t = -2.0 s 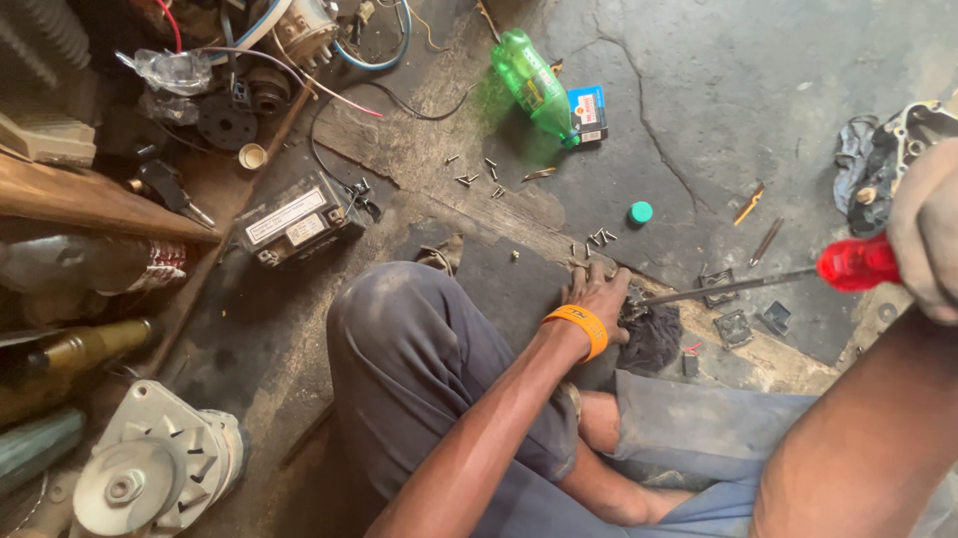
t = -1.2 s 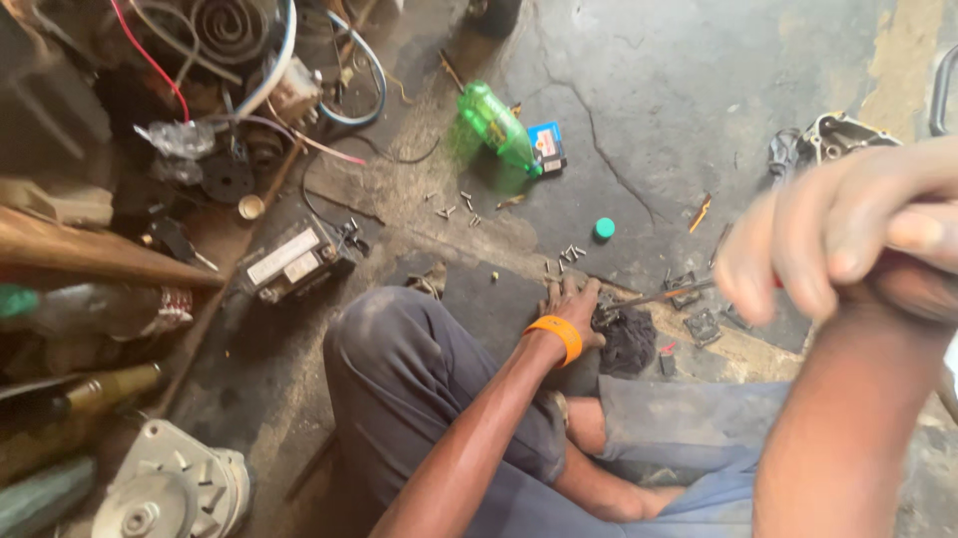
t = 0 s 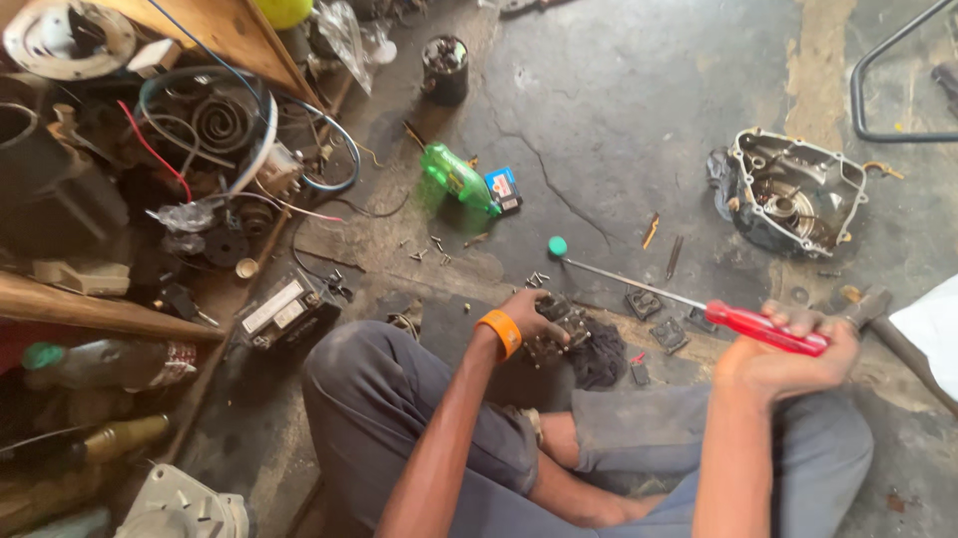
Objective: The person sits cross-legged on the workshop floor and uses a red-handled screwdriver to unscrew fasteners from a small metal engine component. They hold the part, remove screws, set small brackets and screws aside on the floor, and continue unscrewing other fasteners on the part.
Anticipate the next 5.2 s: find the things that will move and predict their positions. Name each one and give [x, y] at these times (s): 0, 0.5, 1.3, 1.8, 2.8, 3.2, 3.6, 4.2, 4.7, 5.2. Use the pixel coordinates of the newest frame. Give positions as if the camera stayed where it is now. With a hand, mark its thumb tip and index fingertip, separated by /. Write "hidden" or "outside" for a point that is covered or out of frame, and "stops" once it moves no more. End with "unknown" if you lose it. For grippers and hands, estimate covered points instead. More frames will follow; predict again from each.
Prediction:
red-handled screwdriver: [700, 306] [658, 299] [579, 304] stops
small metal engine component: [557, 324] [556, 329] [565, 340] [562, 349] [558, 342] [568, 342] [566, 345] [557, 355] stops
small black block with red tip: [639, 371] [639, 371] [639, 371] [639, 371] [613, 353] [604, 347] [588, 341] [591, 315] [562, 335] [554, 338]
left hand: [564, 340]/[557, 310] [566, 340]/[561, 313] [547, 349]/[557, 314] [544, 352]/[554, 323] [527, 353]/[537, 324] [544, 357]/[554, 328] [544, 336]/[549, 318] [586, 323]/[583, 307] [555, 311]/[558, 307] [555, 314]/[561, 313]
right hand: [847, 326]/[827, 334] [734, 323]/[743, 312] [698, 336]/[701, 322] [726, 338]/[737, 317] [649, 381]/[652, 370] [615, 346]/[611, 341] [600, 350]/[603, 332] [603, 325]/[610, 300] [571, 347]/[574, 327] [563, 351]/[568, 336]

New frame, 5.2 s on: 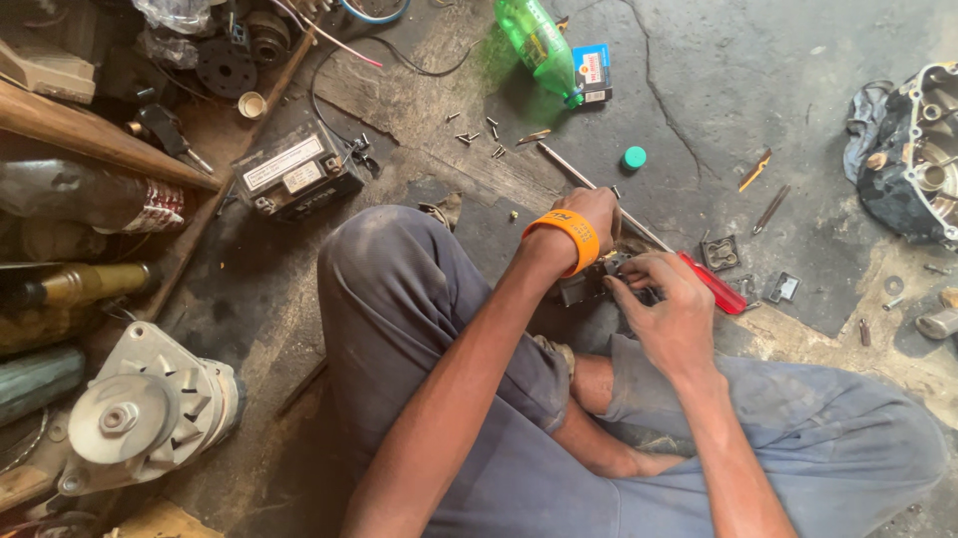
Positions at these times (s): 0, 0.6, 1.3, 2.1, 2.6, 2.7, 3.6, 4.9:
small metal engine component: [591, 281] [599, 281] [593, 291] [589, 300] [586, 305] [587, 304] [589, 284] [585, 295]
small black block with red tip: [612, 269] [619, 274] [594, 290] [605, 293] [601, 293] [602, 291] [628, 292] [630, 280]
left hand: [603, 238]/[610, 238] [604, 259]/[612, 248] [600, 239]/[600, 223] [568, 284]/[572, 266] [564, 297]/[571, 274] [563, 294]/[572, 270] [582, 289]/[577, 267] [613, 276]/[620, 268]
right hand: [613, 284]/[624, 268] [632, 292]/[632, 265] [586, 325]/[619, 261] [606, 311]/[599, 278] [611, 310]/[600, 281] [608, 310]/[600, 280] [643, 310]/[635, 284] [644, 282]/[631, 282]

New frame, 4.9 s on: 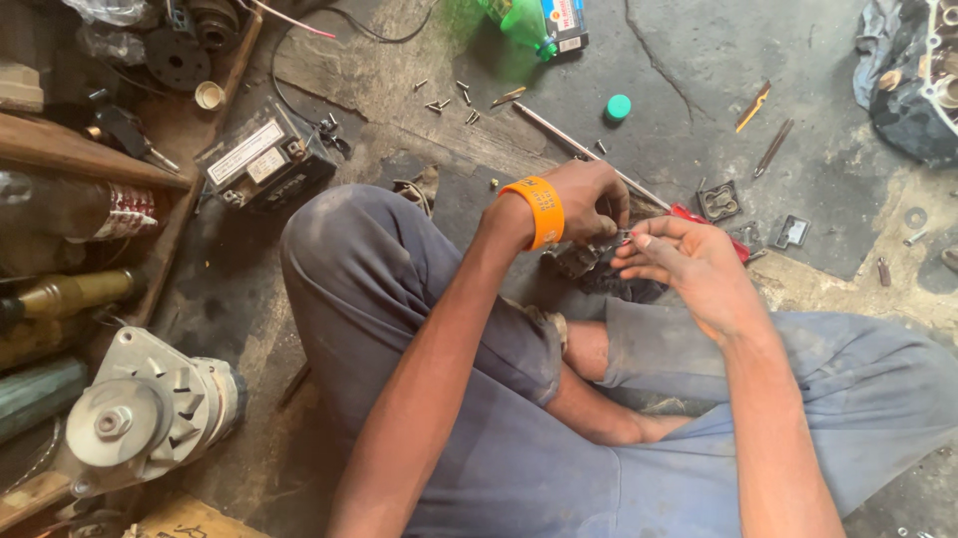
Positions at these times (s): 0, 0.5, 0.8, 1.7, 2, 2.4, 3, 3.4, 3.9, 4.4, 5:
small metal engine component: [579, 257] [579, 257] [579, 257] [584, 257] [589, 253] [592, 255] [591, 246] [593, 236] [603, 231] stops
grey metal cover with holes: [790, 232] [790, 232] [790, 232] [790, 232] [790, 232] [790, 232] [790, 232] [789, 236] [786, 236] [800, 225] [657, 223]
small black block with red tip: [624, 238] [628, 234] [626, 240] [592, 253] [596, 257] [602, 265] [595, 262] [596, 269] [593, 260] [589, 250] hidden
left hand: [606, 235]/[613, 226] [617, 232]/[620, 221] [612, 236]/[621, 226] [577, 238]/[592, 230] [579, 242]/[594, 225] [590, 260]/[588, 232] [583, 250]/[598, 222] [584, 261]/[579, 211] [577, 249]/[578, 197] [550, 197]/[582, 123] [630, 218]/[638, 196]
right hand: [640, 238]/[627, 240] [640, 238]/[629, 225] [637, 249]/[630, 239] [603, 271]/[606, 259] [616, 275]/[615, 249] [638, 269]/[628, 249] [690, 247]/[687, 231] [800, 224]/[795, 216] [793, 242]/[811, 217] [779, 228]/[802, 211] [672, 219]/[648, 197]

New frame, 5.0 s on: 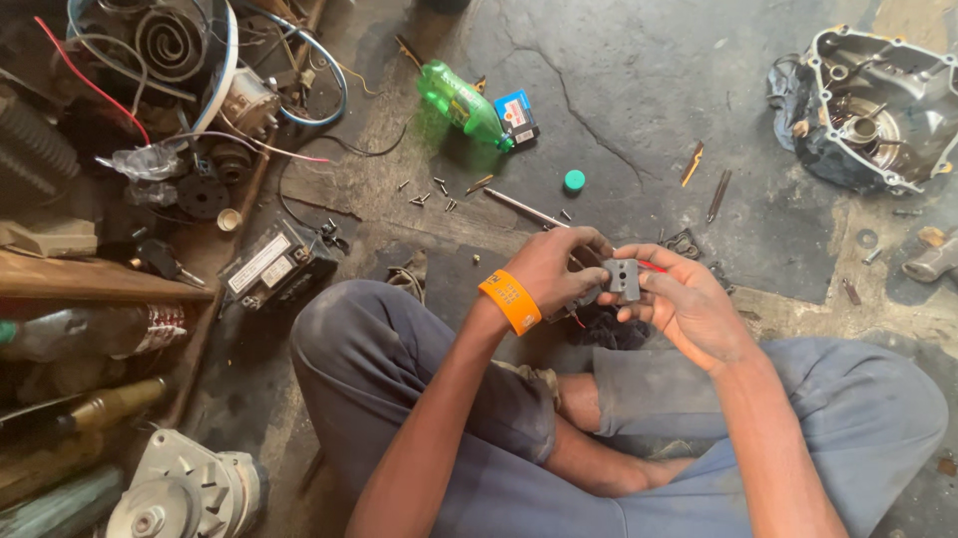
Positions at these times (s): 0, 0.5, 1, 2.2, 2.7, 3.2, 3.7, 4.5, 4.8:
grey metal cover with holes: [621, 279] [593, 285] [573, 296] [576, 303] [574, 306] [574, 308] [574, 310] [572, 304] [566, 303]
left hand: [601, 276]/[606, 255] [583, 282]/[581, 261] [555, 296]/[559, 276] [559, 274]/[562, 266] [561, 275]/[563, 270] [563, 287]/[559, 277] [561, 283]/[559, 275] [567, 315]/[559, 280] [562, 309]/[555, 282]
right hand: [638, 272]/[614, 255] [614, 285]/[598, 271] [592, 306]/[581, 291] [586, 326]/[582, 286] [586, 328]/[581, 288] [593, 329]/[585, 283] [591, 328]/[585, 288] [576, 327]/[575, 289] [601, 317]/[590, 271]

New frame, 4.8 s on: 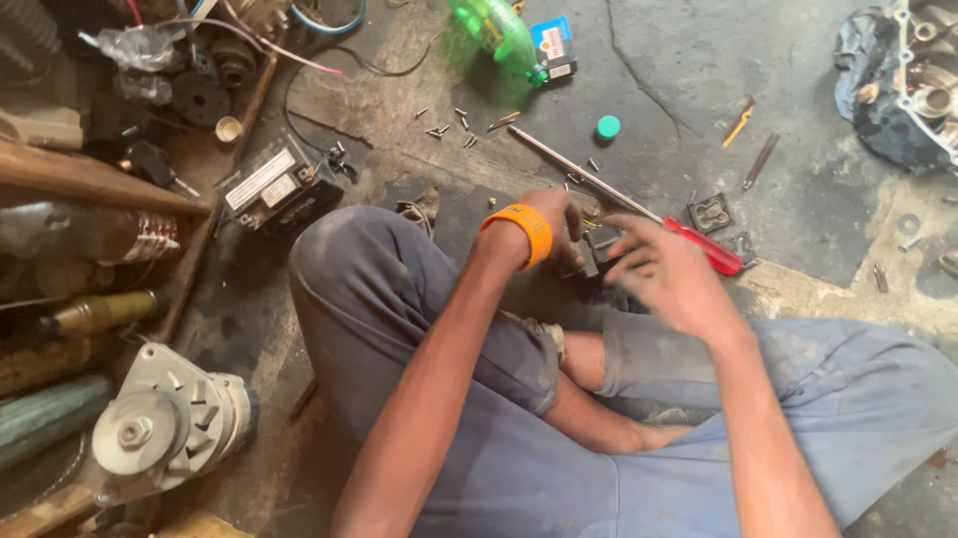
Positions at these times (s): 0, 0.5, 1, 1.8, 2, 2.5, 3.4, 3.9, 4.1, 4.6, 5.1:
small metal engine component: [590, 250] [589, 245] [651, 209] [673, 216] [673, 216] [683, 216] [690, 219] [702, 216] [709, 215] [707, 219] [669, 224]
grey metal cover with holes: [581, 259] [576, 254] [629, 228] [647, 230] [649, 230] [656, 225] [670, 227] [679, 226] [682, 225] [676, 225] [651, 226]
left hand: [575, 266]/[570, 238] [573, 268]/[556, 246] [618, 258]/[613, 207] [636, 248]/[641, 202] [638, 245]/[643, 201] [642, 245]/[651, 196] [658, 240]/[670, 195] [668, 228]/[684, 180] [668, 229]/[691, 174] [666, 218]/[687, 181] [662, 219]/[634, 198]
right hand: [617, 277]/[611, 228] [591, 261]/[617, 216] [650, 259]/[683, 183] [662, 252]/[711, 190] [662, 250]/[711, 192] [669, 252]/[725, 192] [685, 253]/[732, 193] [687, 247]/[739, 193] [688, 253]/[754, 194] [679, 249]/[750, 197] [671, 237]/[698, 204]

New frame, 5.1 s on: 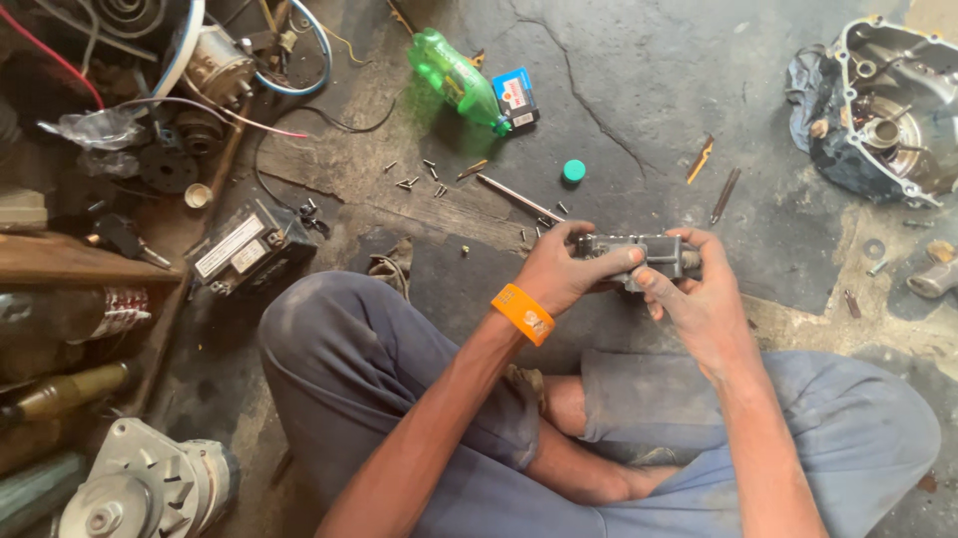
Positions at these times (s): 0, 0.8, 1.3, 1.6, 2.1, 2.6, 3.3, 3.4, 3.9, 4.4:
red-handled screwdriver: [521, 199] [595, 241] [571, 222] [605, 235] [641, 234] stops
small metal engine component: [641, 259] [427, 103] [400, 98] [363, 79] [377, 85] [494, 136] [489, 137] [509, 142] [571, 175] [577, 194]
grey metal cover with holes: [623, 262] [405, 137] [383, 135] [322, 134] [340, 135] [474, 166] [475, 165] [498, 167] [559, 197] [573, 209]
small steel screw: hidden hidden hidden hidden hidden hidden hidden hidden [618, 210] [593, 215]
left hand: [632, 256]/[606, 233] [377, 131]/[407, 109] [329, 128]/[394, 119] [260, 129]/[357, 107] [285, 132]/[364, 112] [447, 139]/[479, 143] [457, 147]/[475, 154] [484, 153]/[491, 155] [566, 178]/[548, 165] [586, 191]/[557, 187]
right hand: [642, 274]/[667, 237] [599, 269]/[605, 243] [552, 192]/[552, 170] [602, 239]/[599, 220] [654, 247]/[651, 228] [598, 239]/[594, 223] [545, 246]/[538, 226] [543, 249]/[537, 232] [623, 212]/[620, 195] [608, 216]/[610, 202]

